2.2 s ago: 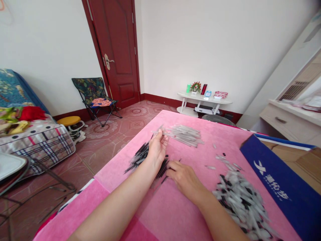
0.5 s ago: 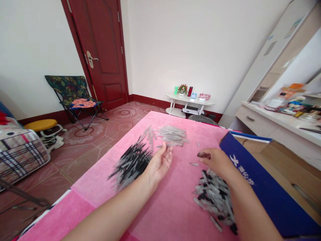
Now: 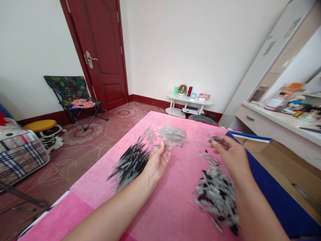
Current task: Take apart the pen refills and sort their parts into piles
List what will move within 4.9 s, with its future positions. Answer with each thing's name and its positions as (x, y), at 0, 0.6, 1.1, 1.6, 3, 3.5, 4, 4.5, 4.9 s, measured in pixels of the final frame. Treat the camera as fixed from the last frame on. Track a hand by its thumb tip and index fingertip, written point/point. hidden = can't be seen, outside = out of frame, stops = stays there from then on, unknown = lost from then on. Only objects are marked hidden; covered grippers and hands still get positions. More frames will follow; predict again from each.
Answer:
translucent pen barrel: (160, 146) (169, 152) (172, 158) (173, 158) (172, 157) (167, 152) stops
clear pen cap: (213, 140) (189, 168) (189, 168) (189, 168) (189, 168) (189, 168) (189, 168) hidden hidden
black pen end plug: hidden hidden hidden hidden (203, 163) (184, 156) stops
left hand: (164, 144)/(164, 144) (169, 150)/(169, 151) (172, 155)/(173, 157) (172, 157)/(173, 158) (171, 155)/(171, 157) (166, 152)/(166, 152) (167, 153)/(166, 153) stops
right hand: (212, 144)/(211, 141) (194, 159)/(192, 160) (222, 159)/(219, 159) (222, 164)/(219, 158) (204, 165)/(203, 166) (186, 157)/(184, 155) (184, 157)/(183, 155) (184, 152)/(185, 161) (184, 152)/(185, 164)

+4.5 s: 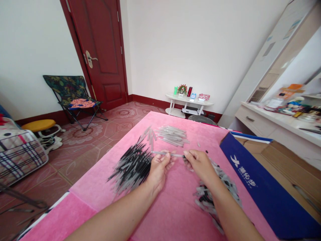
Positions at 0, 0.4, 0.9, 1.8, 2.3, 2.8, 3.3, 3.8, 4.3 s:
translucent pen barrel: (169, 154) (169, 154) (169, 153) (169, 157) (180, 159) (182, 162) (180, 163) (180, 164) (184, 160)
clear pen cap: hidden hidden hidden (191, 169) (198, 153) (198, 155) (192, 158) (190, 160) (194, 155)
black pen end plug: (184, 157) (183, 156) (182, 155) (170, 173) (167, 166) (169, 166) (167, 167) (166, 169) hidden
left hand: (170, 155)/(168, 153) (169, 154)/(168, 153) (169, 154)/(168, 153) (169, 153)/(174, 153) (180, 160)/(182, 159) (182, 163)/(184, 161) (180, 164)/(181, 167) (179, 166)/(179, 169) (178, 160)/(181, 163)
right hand: (185, 153)/(186, 162) (185, 153)/(186, 164) (183, 155)/(185, 161) (190, 169)/(189, 166) (199, 153)/(196, 152) (196, 156)/(194, 154) (190, 159)/(191, 159) (189, 160)/(190, 161) (193, 154)/(193, 154)

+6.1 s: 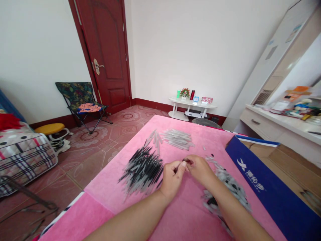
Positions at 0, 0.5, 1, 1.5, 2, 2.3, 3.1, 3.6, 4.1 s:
translucent pen barrel: hidden (179, 148) (169, 151) (156, 140) (169, 148) (174, 150) (173, 153) (174, 155) (176, 157)
black ink refill: hidden hidden hidden (160, 175) (204, 146) (205, 146) hidden hidden hidden
clear pen cap: hidden hidden hidden hidden hidden hidden hidden (217, 165) (196, 160)
left hand: (185, 164)/(188, 172) (183, 162)/(187, 172) (173, 151)/(175, 155) (159, 138)/(161, 139) (172, 147)/(173, 148) (175, 149)/(176, 151) (175, 153)/(176, 152) (176, 155)/(177, 154) (179, 156)/(181, 157)
right hand: (188, 164)/(183, 163) (183, 151)/(182, 151) (182, 160)/(181, 161) (165, 185)/(161, 188) (208, 146)/(209, 143) (208, 147)/(209, 143) (229, 165)/(225, 164) (220, 168)/(220, 169) (200, 161)/(200, 162)

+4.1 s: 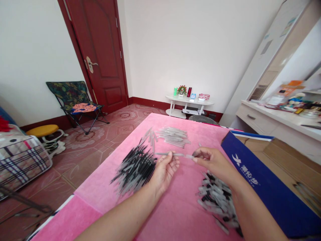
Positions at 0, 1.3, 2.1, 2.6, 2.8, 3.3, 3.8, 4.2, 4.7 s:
clear pen cap: (190, 157) (190, 176) stops
black pen end plug: hidden hidden hidden hidden hidden (201, 164) (188, 157) (186, 156) (185, 157)
right hand: (194, 159)/(194, 160) (218, 187)/(213, 184) (206, 164)/(202, 160) (212, 177)/(209, 175) (212, 177)/(209, 175) (201, 167)/(201, 168) (190, 157)/(189, 156) (187, 159)/(187, 156) (187, 159)/(186, 156)

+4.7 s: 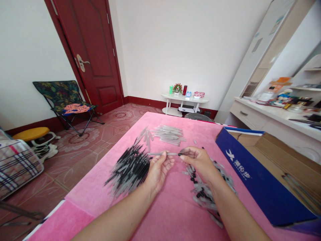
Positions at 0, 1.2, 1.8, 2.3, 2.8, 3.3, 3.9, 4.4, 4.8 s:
black pen end plug: (179, 155) (184, 153) (179, 154) (179, 154) (178, 155) (180, 156) (180, 157) (178, 156) (176, 163)
right hand: (181, 157)/(181, 154) (183, 154)/(184, 155) (180, 156)/(180, 153) (180, 156)/(180, 154) (179, 156)/(179, 157) (181, 152)/(182, 163) (181, 153)/(183, 163) (179, 155)/(181, 163) (185, 153)/(186, 162)

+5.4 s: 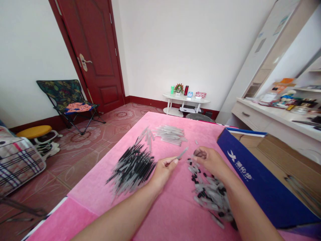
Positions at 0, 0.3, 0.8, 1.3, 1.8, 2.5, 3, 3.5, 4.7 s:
translucent pen barrel: (177, 158) (180, 160) (181, 163) (181, 165) (179, 165) (181, 167) (254, 132) hidden hidden
clear pen cap: (195, 158) (200, 153) (197, 157) (192, 160) (188, 161) (188, 166) (249, 121) hidden hidden
left hand: (178, 160)/(181, 158) (181, 164)/(184, 160) (181, 165)/(184, 164) (182, 166)/(185, 166) (178, 167)/(182, 170) (183, 169)/(184, 169) (172, 157)/(178, 157) (174, 159)/(182, 166) unknown
right hand: (194, 158)/(194, 157) (200, 153)/(198, 151) (198, 157)/(197, 157) (194, 158)/(195, 162) (191, 160)/(191, 163) (189, 168)/(186, 169) (253, 148)/(253, 145) (227, 156)/(226, 157) (164, 161)/(162, 160)

